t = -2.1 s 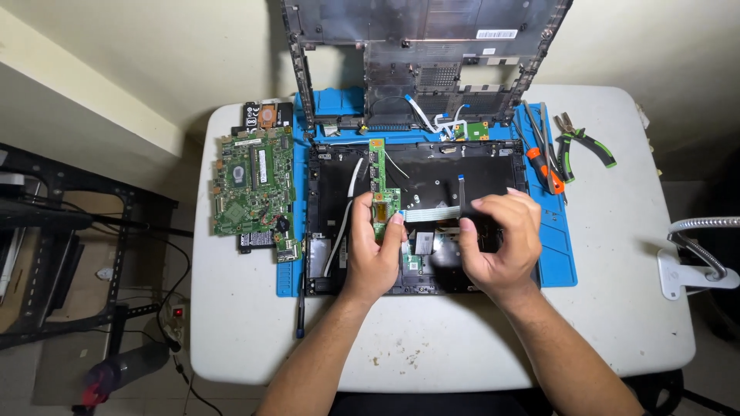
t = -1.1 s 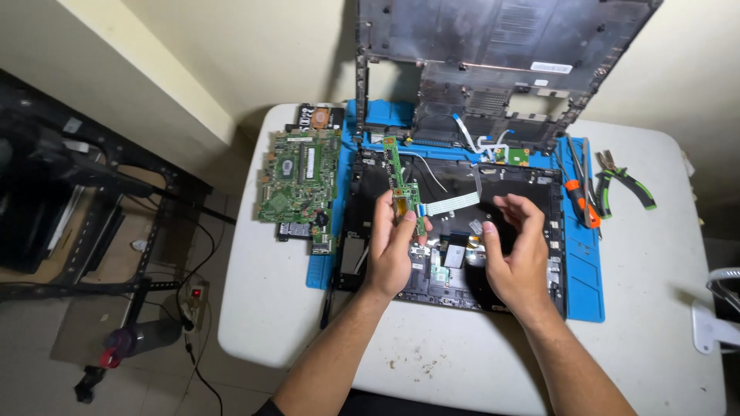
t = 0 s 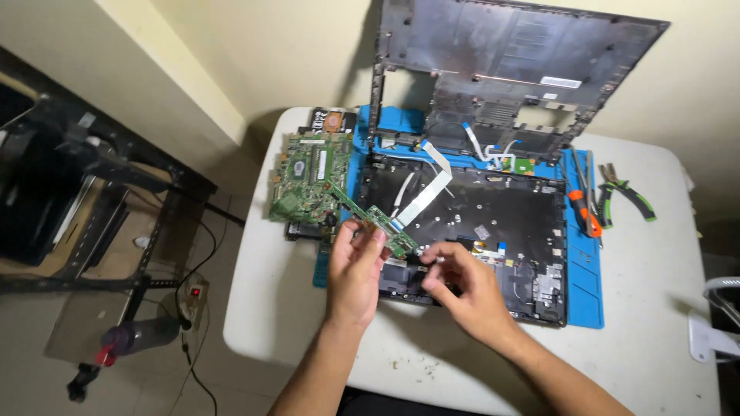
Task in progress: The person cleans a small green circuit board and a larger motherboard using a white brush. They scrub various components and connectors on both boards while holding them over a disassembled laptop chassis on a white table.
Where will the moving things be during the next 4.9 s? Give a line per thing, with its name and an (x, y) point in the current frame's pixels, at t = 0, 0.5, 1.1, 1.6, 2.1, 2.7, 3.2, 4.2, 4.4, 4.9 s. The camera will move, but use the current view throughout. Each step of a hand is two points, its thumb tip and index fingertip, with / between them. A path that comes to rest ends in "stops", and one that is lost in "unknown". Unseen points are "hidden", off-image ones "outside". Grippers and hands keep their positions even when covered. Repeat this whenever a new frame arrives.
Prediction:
small green circuit board with ribbon cable: (375, 218) (511, 196) (603, 157) (596, 172) (578, 177) stops
coin cell battery with red wire: hidden hidden hidden hidden hidden hidden hidden (376, 243) (404, 260) (443, 260)
left hand: (379, 236)/(368, 228) (436, 244)/(433, 230) (431, 248)/(434, 239) (437, 253)/(439, 247) (437, 254)/(440, 248) (436, 253)/(438, 247) (365, 226)/(356, 212) (356, 233)/(358, 235) (390, 243)/(393, 248) (387, 242)/(384, 227)
right hand: (424, 278)/(426, 259) (540, 212)/(543, 202) (610, 185)/(619, 179) (595, 192)/(606, 188) (573, 194)/(594, 197) (588, 194)/(593, 191) (428, 264)/(430, 240) (408, 254)/(393, 234) (416, 259)/(396, 256) (443, 263)/(440, 249)

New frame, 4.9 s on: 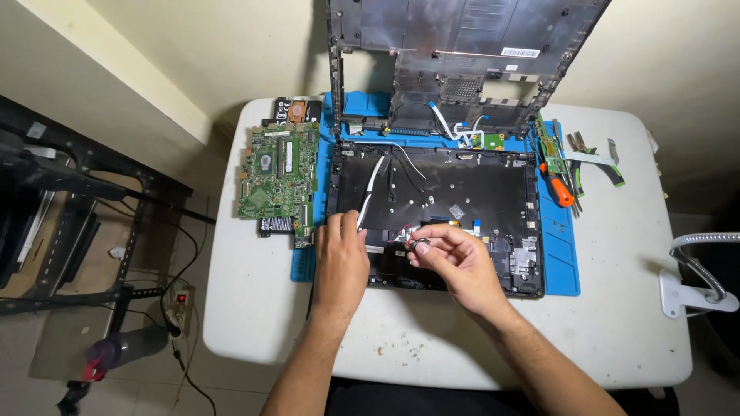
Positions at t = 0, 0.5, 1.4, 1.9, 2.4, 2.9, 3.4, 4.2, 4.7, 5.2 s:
coin cell battery with red wire: (417, 244) (489, 190) (568, 147) hidden hidden hidden hidden hidden hidden hidden
large green motherboard: (276, 173) (276, 173) (276, 173) (276, 173) (276, 173) (276, 173) (277, 174) (304, 167) (443, 204) (428, 200)
RAM stick with white label: (289, 156) (289, 156) (289, 156) (289, 156) (289, 156) (289, 156) (290, 158) (330, 151) (466, 211) (443, 217)
left hand: (361, 231)/(357, 216) (355, 227)/(355, 214) (355, 231)/(355, 214) (357, 231)/(358, 215) (370, 229)/(357, 214) (320, 224)/(286, 226) (312, 218)/(293, 228) (333, 246)/(312, 257) (401, 273)/(390, 264) (360, 234)/(339, 201)
right hand: (418, 246)/(413, 233) (498, 194)/(496, 184) (579, 159)/(575, 147) (563, 167)/(558, 160) (479, 180)/(465, 171) (376, 263)/(369, 249) (384, 275)/(382, 263) (418, 251)/(414, 224) (496, 238)/(483, 232) (483, 232)/(479, 210)

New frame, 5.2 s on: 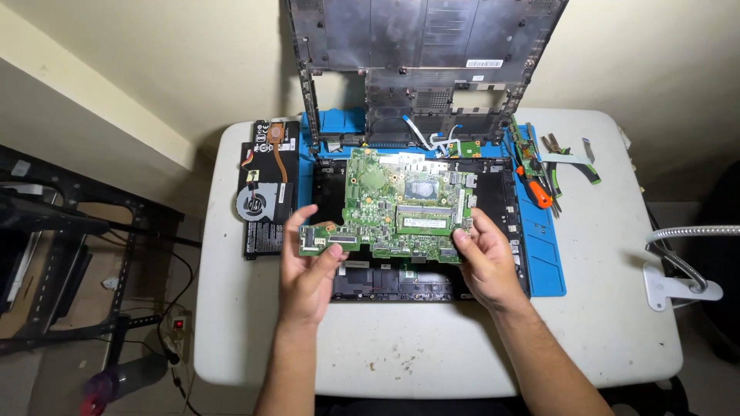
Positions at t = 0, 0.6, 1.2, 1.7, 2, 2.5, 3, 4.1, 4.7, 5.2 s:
large green motherboard: (406, 208) (396, 214) (394, 220) (387, 216) (383, 216) (371, 222) (374, 223) (482, 173) (455, 188) (423, 208)
RAM stick with white label: (423, 224) (412, 230) (415, 236) (409, 242) (404, 242) (476, 154) (468, 147) hidden hidden (469, 146)
white toothbrush with dark grip: hidden hidden hidden hidden hidden hidden hidden (347, 218) (430, 240) (392, 231)
left hand: (337, 249)/(315, 217) (387, 233)/(374, 223) (383, 242)/(354, 220) (378, 237)/(344, 218) (374, 234)/(340, 215) (363, 242)/(329, 227) (363, 239)/(334, 227) (346, 231)/(343, 214) (401, 260)/(425, 238) (351, 237)/(394, 223)
right hand: (463, 235)/(458, 214) (450, 230)/(441, 216) (445, 232)/(434, 224) (452, 224)/(435, 207) (412, 252)/(415, 221) (496, 158)/(492, 155) (486, 138)/(478, 139) (496, 216)/(492, 196) (463, 230)/(454, 220) (442, 246)/(436, 240)

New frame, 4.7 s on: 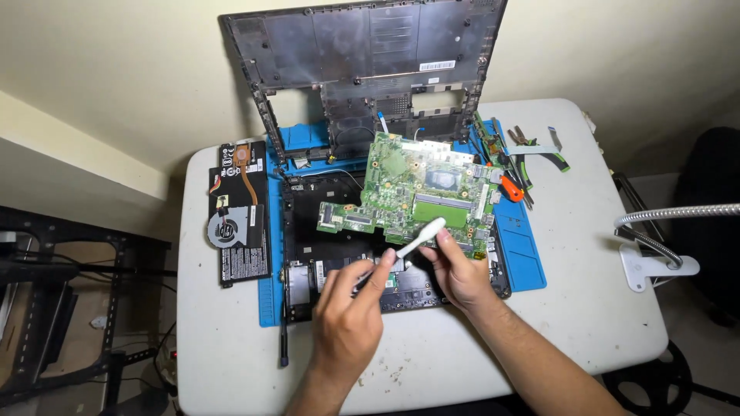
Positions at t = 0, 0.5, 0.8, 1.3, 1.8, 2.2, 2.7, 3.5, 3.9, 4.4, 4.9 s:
large green motherboard: (428, 194) (396, 219) (392, 226) (381, 239) (397, 223) (380, 243) (386, 239) (371, 243) (387, 228) (413, 206) (419, 204)
white toothbrush with dark grip: (399, 254) (361, 248) (361, 252) (380, 256) (342, 257) (370, 257) (346, 264) (369, 258) (357, 275) (335, 269) (341, 268)
left hand: (372, 277)/(391, 253) (319, 260)/(360, 242) (304, 269)/(356, 246) (339, 271)/(377, 251) (285, 286)/(338, 251) (316, 281)/(366, 253) (283, 295)/(340, 260) (320, 276)/(363, 252) (307, 301)/(352, 273) (310, 291)/(327, 269) (317, 290)/(332, 269)
right hand: (440, 236)/(431, 227) (418, 256)/(412, 250) (420, 261)/(416, 256) (409, 271)/(403, 255) (426, 261)/(423, 255) (410, 269)/(400, 257) (418, 267)/(412, 265) (401, 271)/(389, 254) (413, 262)/(410, 260) (432, 248)/(429, 245) (436, 246)/(437, 240)

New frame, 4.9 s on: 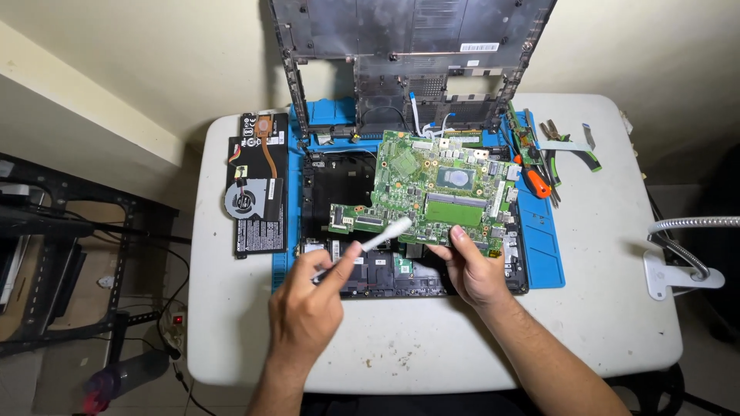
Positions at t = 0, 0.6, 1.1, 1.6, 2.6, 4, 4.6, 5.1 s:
large green motherboard: (441, 192) (447, 187) (455, 183) (450, 185) (443, 198) (455, 189) (477, 178) (461, 188)
white toothbrush with dark grip: (362, 248) (340, 238) (368, 253) (363, 250) (338, 258) (334, 251) (338, 225) (357, 237)
left hand: (335, 267)/(353, 249) (316, 261)/(332, 240) (336, 271)/(361, 252) (348, 269)/(356, 247) (278, 271)/(337, 253) (280, 278)/(331, 249) (325, 258)/(336, 226) (359, 250)/(348, 231)
right hand: (455, 236)/(455, 230) (462, 232)/(462, 234) (471, 227)/(471, 232) (467, 229)/(464, 231) (469, 231)/(464, 233) (480, 228)/(477, 230) (490, 223)/(487, 228) (487, 230)/(489, 222)

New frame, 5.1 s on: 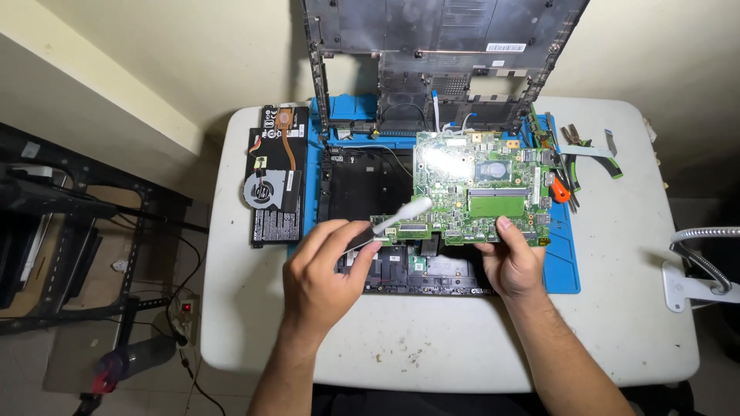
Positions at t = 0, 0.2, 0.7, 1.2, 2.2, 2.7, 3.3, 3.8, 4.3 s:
large green motherboard: (478, 188) (474, 192) (487, 184) (508, 177) (506, 184) (491, 189) (459, 207) (456, 206) (453, 203)
white toothbrush with dark grip: (377, 230) (389, 242) (414, 246) (374, 251) (367, 248) (367, 254) (377, 248) (379, 236) (356, 219)
left hand: (379, 243)/(369, 224) (372, 247)/(373, 234) (379, 248)/(392, 226) (365, 255)/(369, 243) (356, 252)/(360, 242) (360, 260)/(361, 247) (367, 259)/(368, 249) (363, 246)/(371, 245) (343, 231)/(346, 225)
right hand: (502, 231)/(505, 223) (497, 229)/(500, 223) (500, 234)/(496, 248) (492, 222)/(489, 223) (487, 224)/(492, 251) (472, 233)/(483, 260) (452, 253)/(463, 281) (457, 257)/(451, 254) (456, 256)/(449, 254)

